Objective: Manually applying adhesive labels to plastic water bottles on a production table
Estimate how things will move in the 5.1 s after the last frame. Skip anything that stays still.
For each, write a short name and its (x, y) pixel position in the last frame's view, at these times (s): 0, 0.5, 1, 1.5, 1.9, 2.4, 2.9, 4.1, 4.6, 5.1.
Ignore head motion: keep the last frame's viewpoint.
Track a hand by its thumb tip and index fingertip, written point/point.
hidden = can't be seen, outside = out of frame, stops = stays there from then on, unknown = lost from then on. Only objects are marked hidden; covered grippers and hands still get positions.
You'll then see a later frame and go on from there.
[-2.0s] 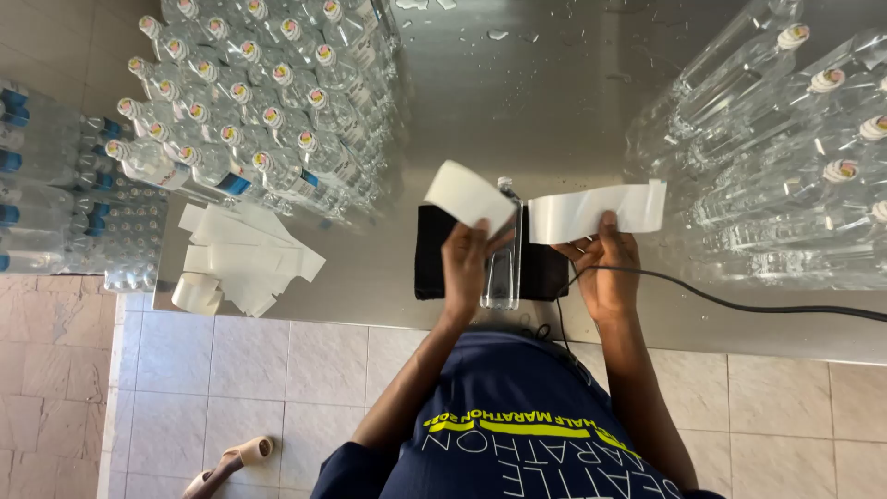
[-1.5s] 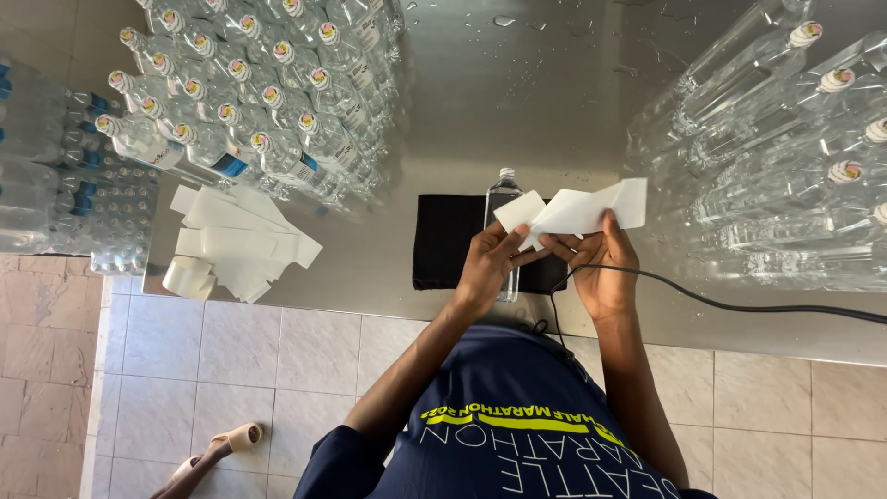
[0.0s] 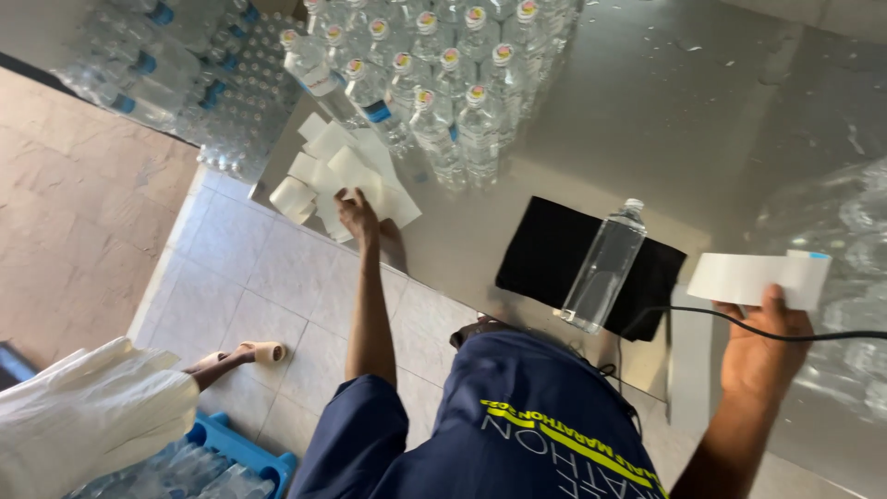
clear plastic water bottle: (606, 266) (606, 266) (606, 266) (606, 266) (606, 266) (606, 266) (606, 266) (620, 260) (626, 279) (691, 286)
blue and white adhesive label: (759, 280) (719, 284) (648, 210) (647, 239) (633, 239) (642, 227) (645, 224) (628, 235) (632, 274) (690, 283)
white label backing paper: (356, 176) (379, 176) (379, 176) (379, 176) (379, 176) (379, 176) (379, 176) hidden hidden hidden
left hand: (353, 187)/(344, 189) (638, 250)/(661, 256) (617, 189)/(616, 189) (624, 226)/(624, 224) (617, 220)/(600, 223) (641, 209)/(620, 221) (640, 207)/(619, 217) (598, 209)/(618, 214) (589, 225)/(605, 232) (660, 247)/(613, 184)
right hand: (768, 287)/(774, 284) (705, 297)/(720, 280) (649, 282)/(655, 245) (673, 248)/(658, 246) (652, 247)/(657, 253) (660, 239)/(662, 249) (660, 237)/(664, 247) (723, 246)/(741, 228) (610, 312)/(695, 253) (621, 305)/(675, 267)

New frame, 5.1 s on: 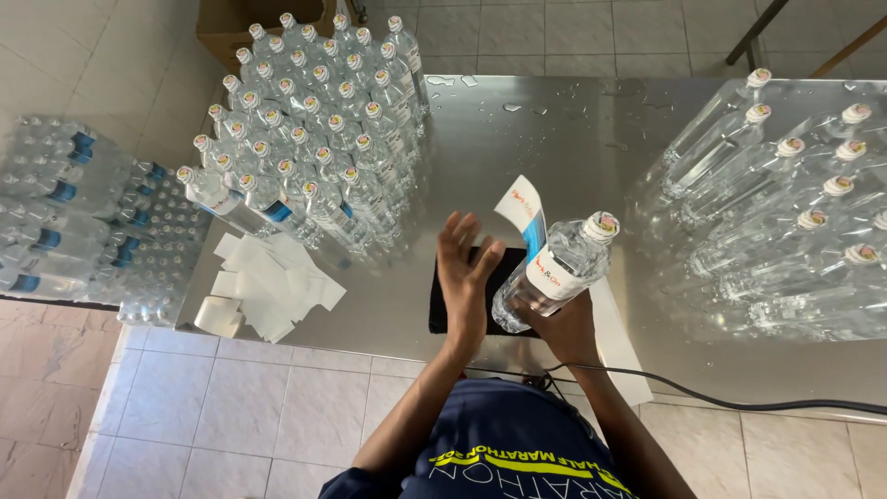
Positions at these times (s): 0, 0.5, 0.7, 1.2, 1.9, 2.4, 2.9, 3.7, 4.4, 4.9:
clear plastic water bottle: (554, 273) (528, 305) (518, 311) (420, 260) (361, 243) (355, 239) stops
blue and white adhesive label: (550, 270) (507, 268) (489, 266) (444, 263) (369, 260) (363, 255) (364, 242) stops
clear plastic water bottle: hidden hidden hidden hidden hidden hidden (771, 233) (718, 227) (514, 296) (515, 298)
left hand: (501, 245)/(458, 213) (548, 351)/(522, 259) (521, 366)/(529, 289) (455, 287)/(421, 236) (394, 251)/(347, 251) (388, 241)/(340, 257) (443, 284)/(408, 271) (516, 300)/(495, 267) (487, 296)/(488, 272) (487, 305)/(490, 279)
right hand: (515, 309)/(543, 265) (484, 310)/(515, 251) (504, 314)/(529, 247) (469, 300)/(475, 239) (503, 311)/(508, 277) (513, 320)/(518, 292) (722, 258)/(778, 243) (692, 225)/(763, 210) (504, 260)/(518, 249) (555, 305)/(565, 328)

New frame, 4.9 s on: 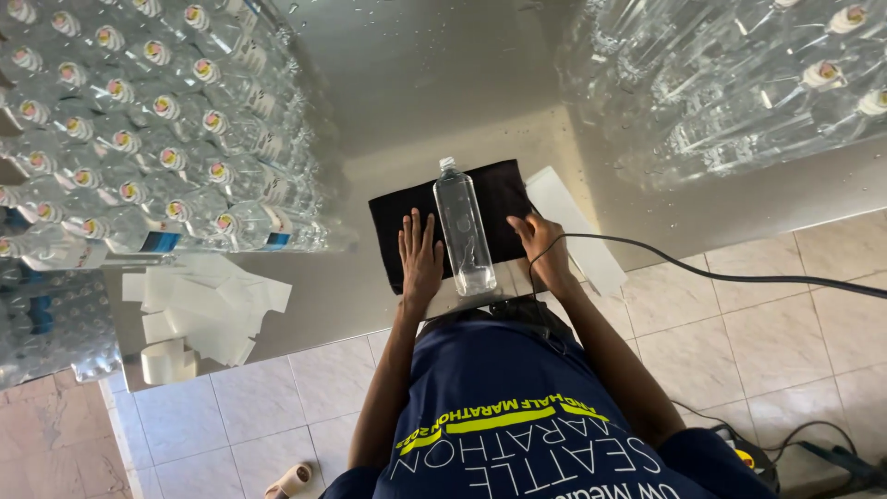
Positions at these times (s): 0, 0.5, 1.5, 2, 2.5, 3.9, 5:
blue and white adhesive label: (575, 230) (577, 223) (494, 235) (481, 247) (436, 262) (491, 194) (486, 174)
white label backing paper: hidden hidden (494, 231) (475, 236) (388, 245) (487, 187) (421, 180)
left hand: (440, 242)/(433, 214) (426, 232)/(422, 211) (452, 220)/(464, 192) (445, 224)/(453, 211) (373, 236)/(382, 228) (459, 218)/(461, 208) (357, 224)/(388, 203)
right hand: (509, 220)/(525, 238) (560, 223)/(561, 217) (483, 220)/(487, 210) (479, 238)/(467, 226) (449, 256)/(433, 248) (494, 210)/(484, 205) (504, 177)/(497, 179)

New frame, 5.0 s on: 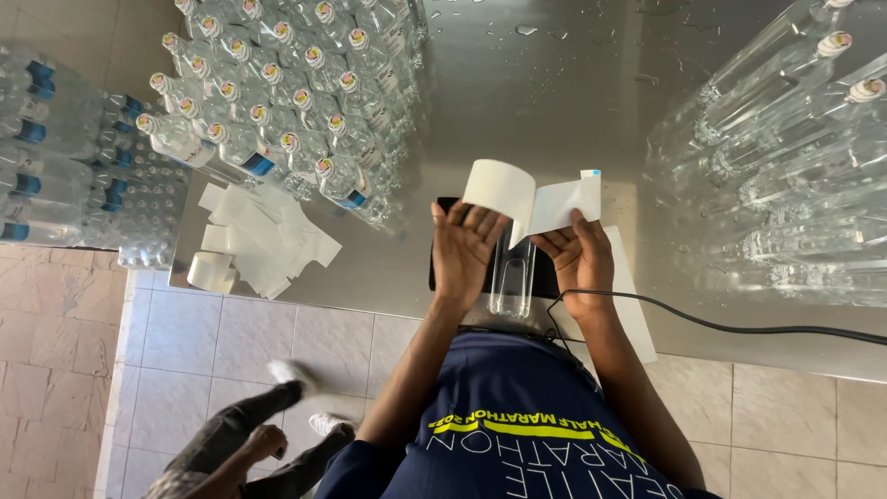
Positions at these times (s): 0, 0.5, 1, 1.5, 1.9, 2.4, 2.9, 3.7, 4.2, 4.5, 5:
blue and white adhesive label: (565, 204) (548, 213) (530, 207) (580, 195) (606, 203) (527, 235) (500, 193) (528, 227) stops
white label backing paper: (500, 191) (479, 202) (459, 214) (339, 248) (276, 232) (301, 230) stops
left hand: (431, 209)/(465, 200) (463, 214)/(484, 205) (469, 225)/(472, 214) (349, 255)/(333, 246) (304, 244)/(254, 243) (457, 231)/(490, 229) (479, 196)/(476, 192) (508, 218)/(487, 212) stops
right hand: (578, 214)/(570, 214) (578, 213)/(578, 233) (563, 208)/(563, 219) (591, 201)/(596, 181) (604, 217)/(617, 197) (528, 237)/(528, 229) (504, 259)/(499, 220) (546, 228)/(549, 234) (551, 220)/(554, 227) stops

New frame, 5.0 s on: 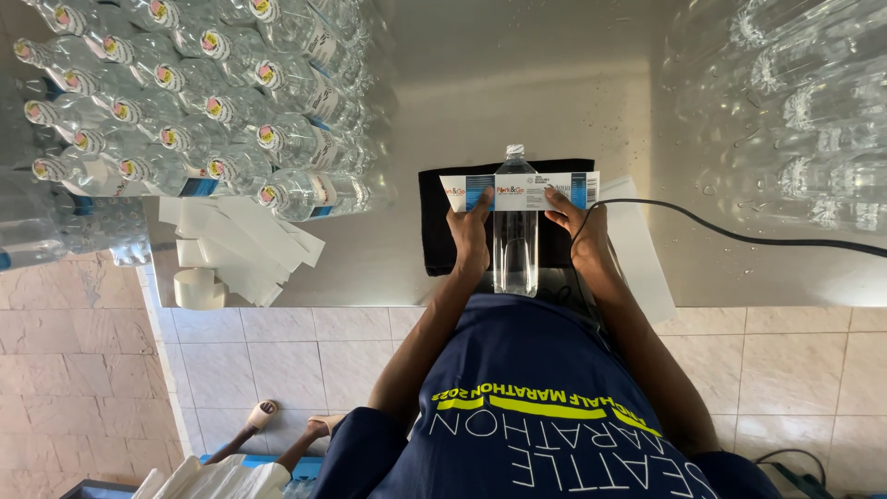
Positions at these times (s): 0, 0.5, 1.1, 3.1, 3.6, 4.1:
clear plastic water bottle: (516, 225) (516, 225) (482, 236) (348, 280) (435, 265) (550, 208)
blue and white adhesive label: (520, 191) (513, 193) (455, 228) (297, 424) hidden hidden
left hand: (496, 186)/(464, 179) (495, 184)/(475, 185) (433, 201)/(439, 236) (342, 383)/(275, 314) (405, 383)/(372, 276) (450, 323)/(466, 218)
right hand: (545, 189)/(547, 198) (532, 188)/(536, 194) (495, 185)/(499, 162) unknown

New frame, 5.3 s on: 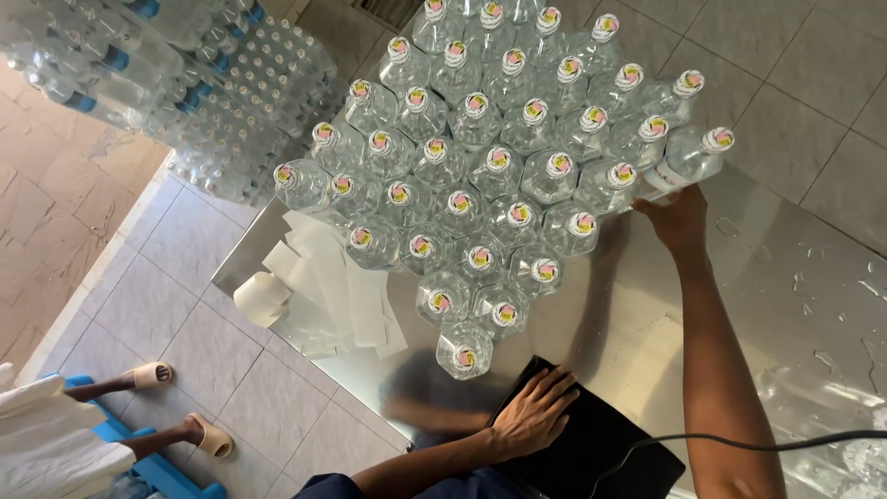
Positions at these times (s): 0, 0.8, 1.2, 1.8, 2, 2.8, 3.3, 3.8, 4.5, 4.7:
clear plastic water bottle: (686, 161) (648, 213) stops
clear plastic water bottle: hidden outside outside outside outside (565, 462) (571, 469) stops
left hand: (569, 416)/(579, 391) (593, 491)/(618, 457) (592, 497)/(619, 464) (585, 489)/(606, 463) (582, 476)/(601, 454) (554, 447)/(575, 429) (551, 449)/(573, 434) (540, 464)/(566, 438) (546, 437)/(573, 421) (553, 437)/(576, 420)
right hand: (630, 202)/(650, 176) (807, 444)/(856, 439) outside outside outside (603, 454)/(614, 415) (575, 498)/(601, 485) (581, 487)/(587, 472) (578, 496)/(621, 482) outside

